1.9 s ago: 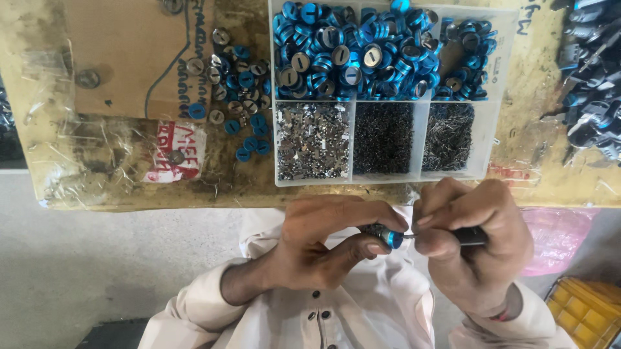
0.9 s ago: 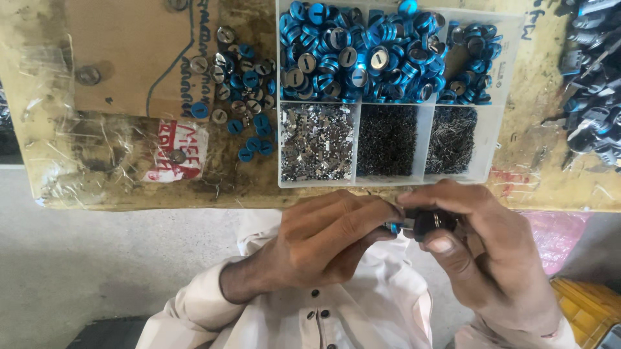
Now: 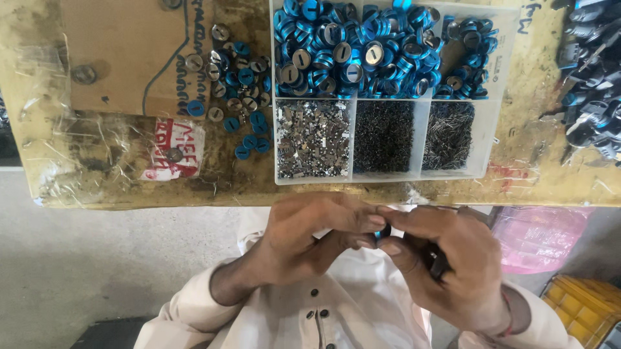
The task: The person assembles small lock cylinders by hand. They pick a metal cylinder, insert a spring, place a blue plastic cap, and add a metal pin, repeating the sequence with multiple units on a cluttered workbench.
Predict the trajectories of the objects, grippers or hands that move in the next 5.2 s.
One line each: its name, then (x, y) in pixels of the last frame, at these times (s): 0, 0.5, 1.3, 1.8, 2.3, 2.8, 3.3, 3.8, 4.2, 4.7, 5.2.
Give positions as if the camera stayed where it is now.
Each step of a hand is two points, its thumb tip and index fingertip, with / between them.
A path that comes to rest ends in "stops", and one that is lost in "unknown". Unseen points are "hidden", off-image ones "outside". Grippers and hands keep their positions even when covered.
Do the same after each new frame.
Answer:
lock cylinder with blue cap: (380, 231) (372, 246) (377, 229) (395, 229) (388, 216) hidden hidden hidden hidden hidden hidden
black-headed keys on a ring: (437, 260) (438, 254) (440, 244) (421, 231) (407, 216) hidden hidden hidden hidden hidden hidden
grey metal lock cylinder: hidden hidden hidden hidden hidden hidden hidden outside outside (396, 193) (365, 203)
black-headed keys on a ring: hidden hidden hidden hidden hidden hidden hidden hidden outside (428, 199) hidden
blue lock cap: hidden hidden hidden hidden hidden hidden hidden hidden outside (406, 194) (378, 205)
left hand: (366, 237)/(362, 223) (367, 240)/(378, 226) (377, 243)/(387, 215) (395, 241)/(399, 219) (374, 216)/(385, 199) (361, 204)/(384, 174) (376, 207)/(399, 164) (363, 192)/(380, 154) (373, 191)/(393, 153) (393, 207)/(400, 189) (368, 210)/(379, 196)
right hand: (384, 238)/(398, 217) (389, 242)/(379, 230) (399, 227)/(429, 222) (434, 239)/(430, 232) (370, 247)/(402, 160) (491, 317)/(452, 299) outside outside (564, 125)/(606, 80) (424, 202)/(432, 182) (482, 217)/(467, 189)

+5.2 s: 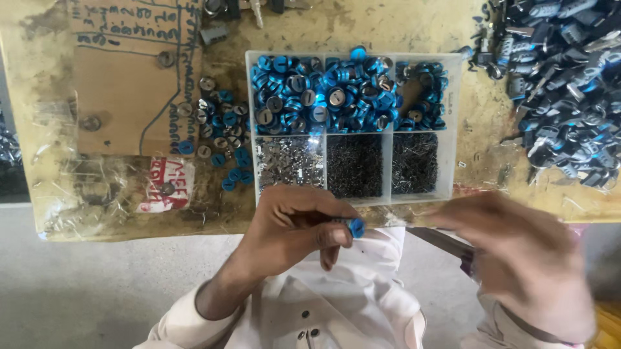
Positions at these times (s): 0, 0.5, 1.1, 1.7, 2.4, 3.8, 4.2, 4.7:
grey metal lock cylinder: (344, 227) (344, 232) (314, 219) (274, 197) (238, 176) (332, 239) stops
black-headed keys on a ring: hidden hidden hidden hidden hidden hidden (471, 117) (476, 100)
blue lock cap: (356, 228) (356, 235) (322, 218) (276, 196) (245, 175) hidden hidden hidden
left hand: (348, 233)/(357, 219) (346, 242)/(356, 221) (317, 228)/(329, 200) (275, 202)/(289, 186) (233, 185)/(246, 165) (323, 235)/(335, 229) (315, 236)/(329, 237) (316, 234)/(330, 233)
right hand: (458, 236)/(437, 211) (414, 267)/(385, 230) (373, 216)/(350, 204) (308, 201)/(274, 172) (259, 183)/(244, 152) (359, 247)/(349, 242) (438, 110)/(458, 113) (440, 100)/(442, 92)

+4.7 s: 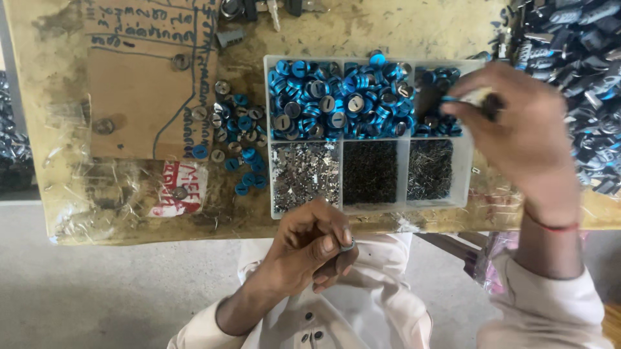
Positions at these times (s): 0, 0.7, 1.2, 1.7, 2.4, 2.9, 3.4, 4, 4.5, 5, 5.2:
grey metal lock cylinder: (346, 245) (364, 254) (360, 261) (359, 255) (358, 241) (357, 232) (355, 244) (367, 235) (363, 233) hidden hidden
black-headed keys on a ring: (491, 106) (414, 237) (414, 237) (390, 264) (391, 279) (396, 233) (391, 241) (399, 225) (391, 233) hidden hidden
blue lock cap: (450, 100) (374, 252) (368, 263) (369, 259) (368, 243) (367, 233) (365, 244) (377, 236) (370, 233) hidden hidden
left hand: (329, 239)/(342, 239) (356, 262)/(361, 254) (362, 264)/(369, 248) (357, 260)/(366, 248) (359, 262)/(361, 261) (355, 236)/(362, 222) (368, 254)/(366, 228) (362, 246)/(372, 221) (350, 232)/(366, 203) (349, 210)/(362, 177) (343, 209)/(359, 187)
right hand: (453, 105)/(456, 97) (381, 260)/(388, 248) (388, 246)/(391, 212) (402, 295)/(397, 266) (378, 294)/(362, 277) (399, 244)/(402, 204) (402, 234)/(404, 228) (405, 223)/(413, 216) (393, 238)/(396, 218) (528, 72)/(545, 27) (476, 75)/(473, 54)

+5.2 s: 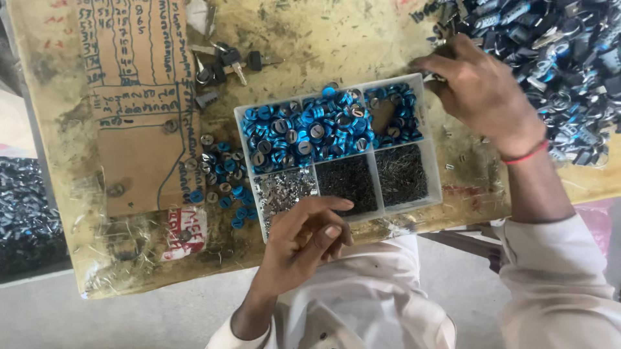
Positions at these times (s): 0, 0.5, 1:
lock cylinder with black keys: (443, 53) (482, 86) hidden
left hand: (336, 225)/(346, 202) (341, 233)/(351, 218) (332, 239)/(341, 217)
right hand: (434, 82)/(426, 65) (496, 81)/(479, 79) (612, 95)/(609, 95)

